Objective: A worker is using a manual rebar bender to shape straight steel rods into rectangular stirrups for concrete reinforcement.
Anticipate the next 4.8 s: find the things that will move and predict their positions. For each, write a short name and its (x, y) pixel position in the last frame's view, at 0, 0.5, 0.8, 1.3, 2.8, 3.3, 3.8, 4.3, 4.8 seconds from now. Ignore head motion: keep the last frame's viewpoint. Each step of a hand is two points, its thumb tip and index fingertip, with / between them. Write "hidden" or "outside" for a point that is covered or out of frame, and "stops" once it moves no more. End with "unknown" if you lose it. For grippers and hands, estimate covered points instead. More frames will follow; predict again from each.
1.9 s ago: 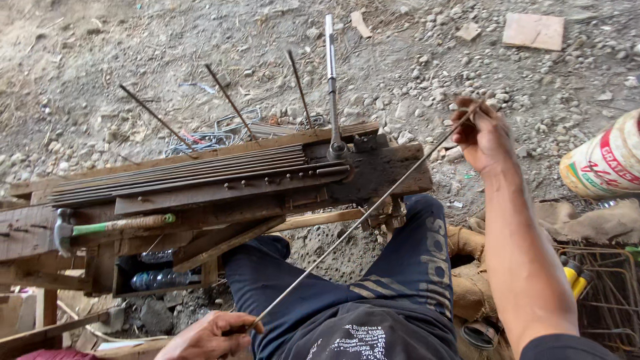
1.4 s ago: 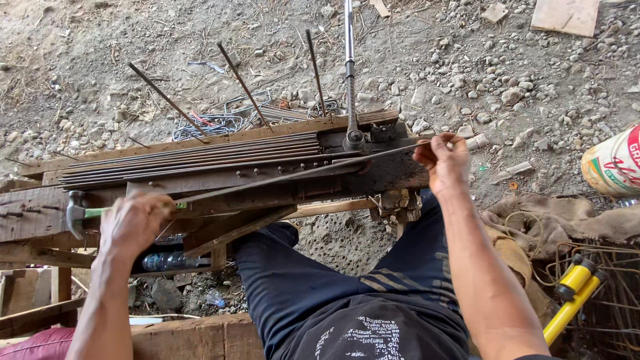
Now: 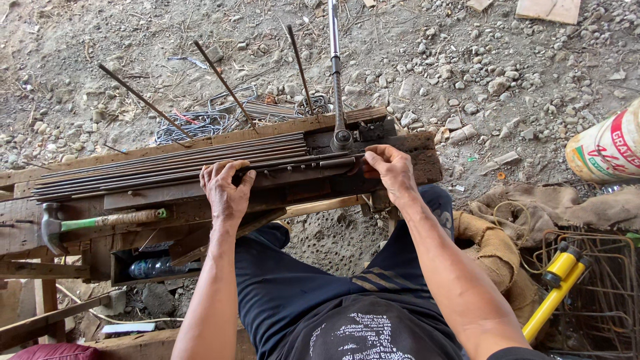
long metal rebar bender lever: (336, 66) (336, 66) (336, 66) (336, 66) (446, 91) (486, 140) (498, 248) (496, 191) (323, 79)
right hand: (366, 154)/(367, 152) (370, 151)/(369, 149) (364, 153)/(364, 151) (369, 143)/(368, 140) (452, 102)/(463, 100) (478, 131)/(502, 143) (475, 232)/(498, 246) (486, 226)/(522, 185) (364, 175)/(367, 175)

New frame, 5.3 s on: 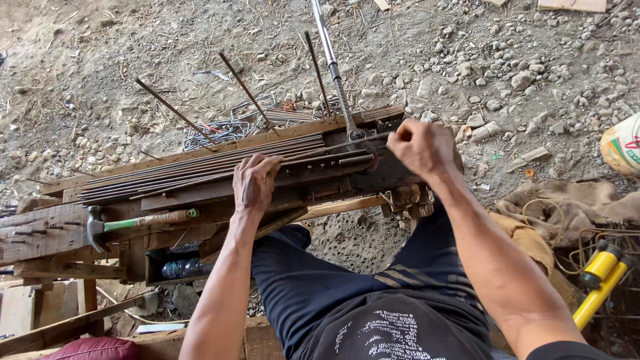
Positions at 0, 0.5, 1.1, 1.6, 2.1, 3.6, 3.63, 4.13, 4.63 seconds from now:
thin steel rod: (274, 162) (402, 48) (435, 134) (456, 150) (438, 147) (428, 147) (428, 147) (421, 148) (424, 150)
long metal rebar bender lever: (333, 68) (333, 68) (333, 68) (333, 68) (333, 68) (324, 68) (324, 67) (368, 56) (448, 76)
left hand: (279, 163)/(281, 160) (401, 88)/(403, 77) (325, 201)/(327, 191) (252, 196)/(253, 188) (280, 181)/(278, 169) (291, 185)/(289, 175) stops
right hand: (391, 138)/(398, 142) (399, 164)/(386, 155) (429, 132)/(423, 129) (475, 156)/(475, 154) (454, 150)/(456, 147) (365, 108)/(339, 105) (363, 107)/(338, 104) (403, 89)/(385, 84) (468, 100)/(458, 87)

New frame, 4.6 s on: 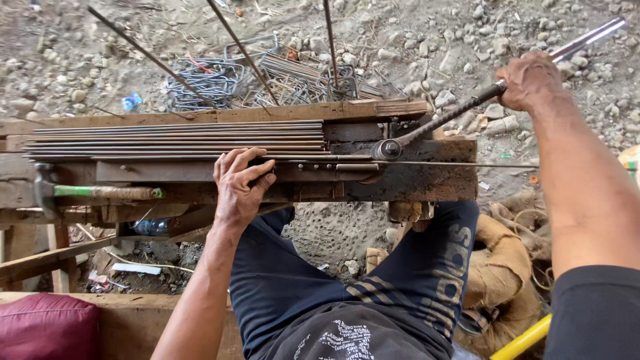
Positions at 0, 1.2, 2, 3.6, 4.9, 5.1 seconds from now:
thin steel rod: (440, 164) (417, 216) (386, 280) outside (383, 178) (395, 185)
long metal rebar bender lever: (500, 87) (535, 156) (533, 196) (537, 192) (485, 78) (371, 49)
left hand: (276, 178)/(275, 165) (270, 191)/(270, 168) outside outside (285, 252)/(308, 251) (298, 261)/(312, 266)
right hand: (504, 98)/(496, 78) (519, 165)/(545, 175) (508, 208)/(543, 212) (563, 220)/(555, 217) (485, 210)/(478, 204) (493, 207)/(487, 200)

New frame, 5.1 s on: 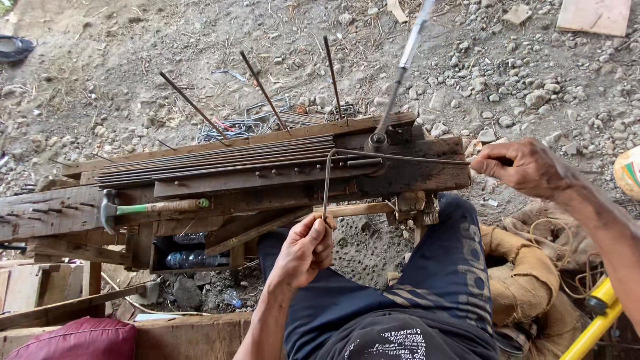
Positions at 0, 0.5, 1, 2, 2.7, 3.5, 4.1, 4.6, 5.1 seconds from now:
thin steel rod: (392, 157) (414, 157) (409, 156) (404, 154) (397, 155) stops
long metal rebar bender lever: (403, 69) (403, 69) (403, 69) (403, 69) (403, 69) (403, 69) (403, 69) (403, 69) (369, 70)
left hand: (321, 222)/(332, 227) (346, 215)/(354, 213) (353, 211)/(345, 189) (347, 210)/(345, 189) (345, 212)/(338, 192) (343, 209)/(337, 188) (344, 212)/(337, 188) (345, 216)/(338, 191) (345, 217)/(334, 189)
right hand: (474, 169)/(471, 169) (461, 160)/(462, 157) (453, 155)/(454, 152) (426, 154)/(432, 161) (413, 158)/(424, 167) (415, 156)/(427, 168) (393, 158)/(404, 167) (392, 136)/(389, 140) (380, 108)/(358, 104)

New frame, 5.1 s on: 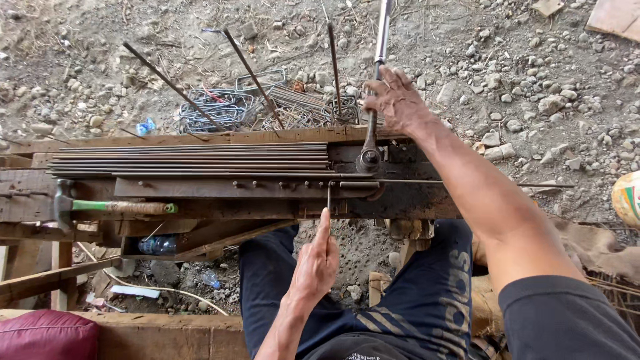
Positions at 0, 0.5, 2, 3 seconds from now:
thin steel rod: (400, 181) (406, 179) (385, 219) (377, 229)
long metal rebar bender lever: (380, 69) (490, 108) (527, 229) (519, 266)
left hand: (332, 241)/(323, 207) (332, 241)/(323, 208) (327, 267)/(326, 212) (326, 268)/(329, 233)
right hand: (387, 110)/(362, 102) (484, 119)/(501, 120) (505, 227)/(529, 239) (508, 258)/(520, 267)

